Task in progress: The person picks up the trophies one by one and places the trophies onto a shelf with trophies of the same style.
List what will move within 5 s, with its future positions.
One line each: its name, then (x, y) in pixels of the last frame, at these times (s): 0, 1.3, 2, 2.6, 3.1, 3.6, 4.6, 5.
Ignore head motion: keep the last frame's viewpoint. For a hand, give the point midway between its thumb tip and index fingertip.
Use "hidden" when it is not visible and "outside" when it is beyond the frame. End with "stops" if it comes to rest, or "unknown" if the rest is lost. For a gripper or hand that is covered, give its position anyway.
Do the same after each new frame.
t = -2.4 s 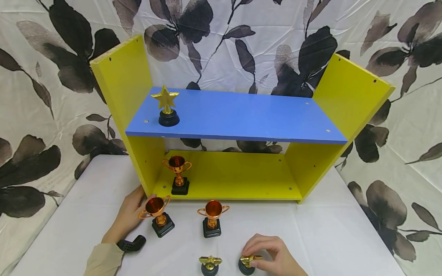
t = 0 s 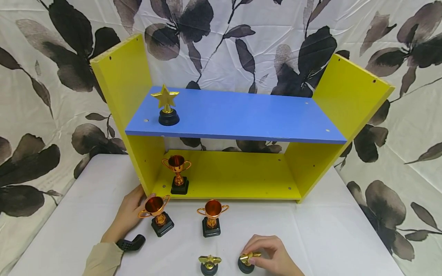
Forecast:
gold star trophy with round black base: (247, 261) (248, 262) (248, 261) (248, 261) (249, 259) (250, 255) (250, 244) (250, 241)
right hand: (240, 254) (240, 254) (240, 253) (240, 253) (241, 250) (242, 246) (243, 236) (242, 234)

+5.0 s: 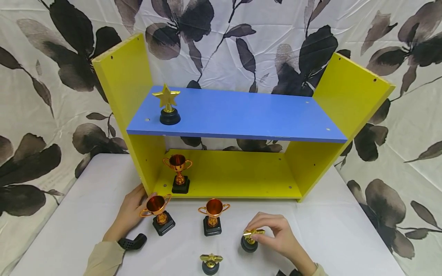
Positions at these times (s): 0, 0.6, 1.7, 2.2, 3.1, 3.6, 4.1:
gold star trophy with round black base: (251, 240) (250, 237) (247, 233) (242, 231) (234, 228) (230, 225) (229, 225)
right hand: (243, 232) (242, 228) (239, 223) (234, 222) (225, 218) (223, 216) (221, 215)

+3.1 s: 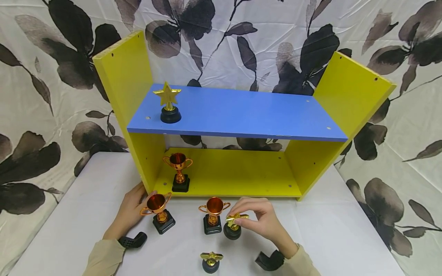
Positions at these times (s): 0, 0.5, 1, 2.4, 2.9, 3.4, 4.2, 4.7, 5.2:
gold star trophy with round black base: (234, 226) (231, 224) (230, 223) (228, 213) (231, 207) (230, 204) (233, 196) (235, 193) (233, 192)
right hand: (226, 217) (224, 215) (222, 213) (221, 201) (223, 197) (223, 194) (226, 186) (228, 182) (227, 180)

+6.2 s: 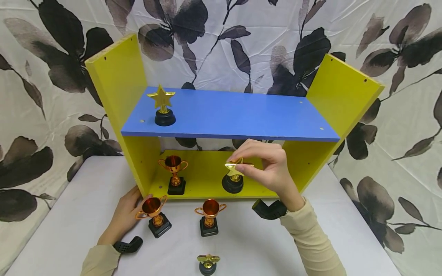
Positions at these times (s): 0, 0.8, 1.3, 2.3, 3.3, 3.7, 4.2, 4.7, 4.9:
gold star trophy with round black base: (235, 177) (236, 168) (238, 160) (239, 145) (239, 123) (237, 120) stops
right hand: (229, 165) (231, 154) (233, 144) (234, 129) (236, 110) (235, 105) (229, 105) stops

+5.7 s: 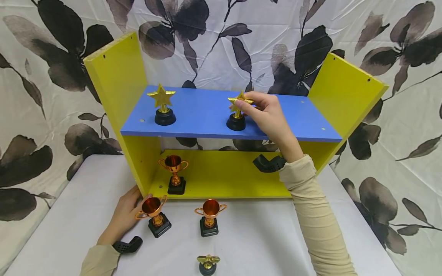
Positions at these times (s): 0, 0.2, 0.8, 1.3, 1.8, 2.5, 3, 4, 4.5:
right hand: (228, 104) (229, 104) (228, 103) (230, 102) (243, 89) (259, 113) (256, 142) (235, 202) (232, 206)

